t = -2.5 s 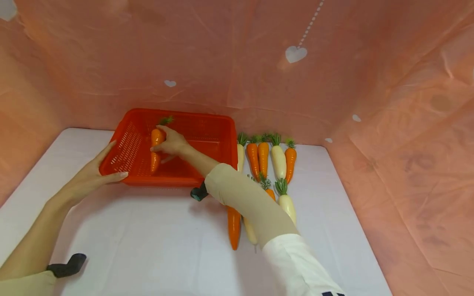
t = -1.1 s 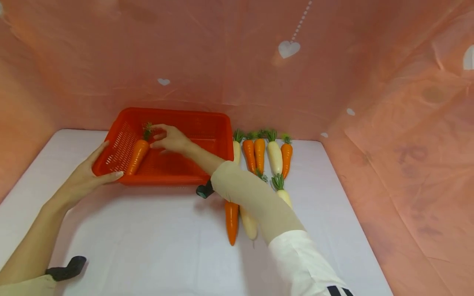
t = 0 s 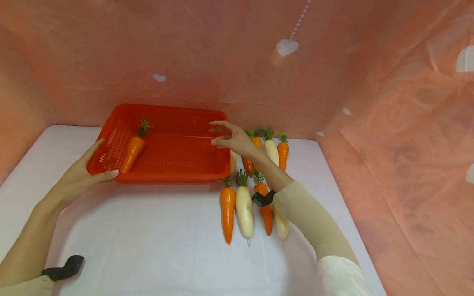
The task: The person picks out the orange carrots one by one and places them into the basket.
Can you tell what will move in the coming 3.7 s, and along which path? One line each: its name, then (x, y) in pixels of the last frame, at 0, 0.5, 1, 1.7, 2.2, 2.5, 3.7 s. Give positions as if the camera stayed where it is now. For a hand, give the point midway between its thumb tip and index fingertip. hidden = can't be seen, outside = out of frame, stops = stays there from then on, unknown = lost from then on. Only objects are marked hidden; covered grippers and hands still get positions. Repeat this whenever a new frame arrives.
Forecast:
orange carrot: (283, 155) (283, 155) (283, 155) (283, 155) (283, 157) (282, 155) (255, 138)
right hand: (208, 132) (243, 135) (272, 141) (282, 151) (278, 150) (279, 149) (253, 129)

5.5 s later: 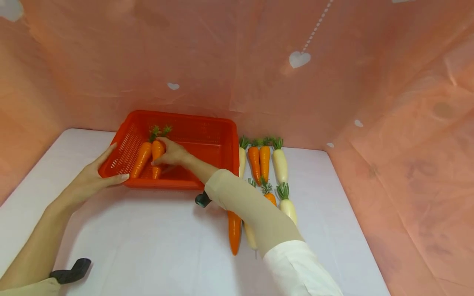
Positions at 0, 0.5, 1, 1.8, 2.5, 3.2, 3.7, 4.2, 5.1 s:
orange carrot: (271, 200) (271, 200) (271, 200) (271, 200) (271, 200) (271, 200) (282, 229) (279, 227) (274, 197)
white radish: (289, 212) (289, 212) (289, 212) (289, 212) (289, 212) (289, 212) (289, 212) (309, 224) (304, 227)
right hand: (150, 150) (150, 151) (160, 145) (207, 141) (244, 161) (266, 190) (264, 203) (260, 205) (257, 174)

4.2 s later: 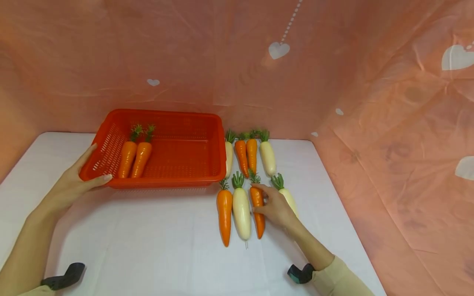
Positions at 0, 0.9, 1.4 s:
orange carrot: (258, 209) (248, 178) (223, 155)
right hand: (249, 197) (244, 166) (222, 144)

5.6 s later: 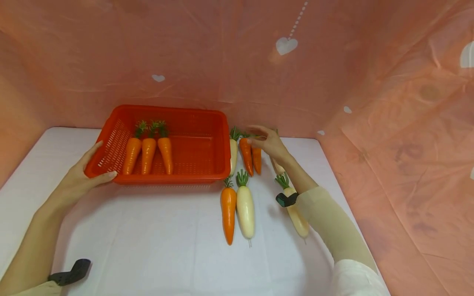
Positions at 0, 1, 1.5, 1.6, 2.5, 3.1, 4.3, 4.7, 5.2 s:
light orange carrot: (256, 155) (254, 153) (257, 149) (258, 148) (229, 132) (197, 136) (175, 153) stops
right hand: (245, 134) (249, 145) (254, 143) (255, 141) (224, 124) (192, 128) (169, 146) (174, 142) (195, 127)

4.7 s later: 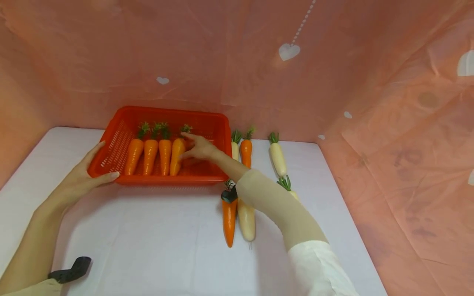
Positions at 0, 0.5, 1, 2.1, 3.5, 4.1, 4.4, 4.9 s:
orange carrot: (246, 154) (246, 154) (246, 154) (247, 155) (246, 139) (213, 138) (203, 141) (192, 149)
right hand: (176, 144) (198, 130) (223, 129) (244, 146) (240, 128) (206, 127) (195, 131) (186, 140)

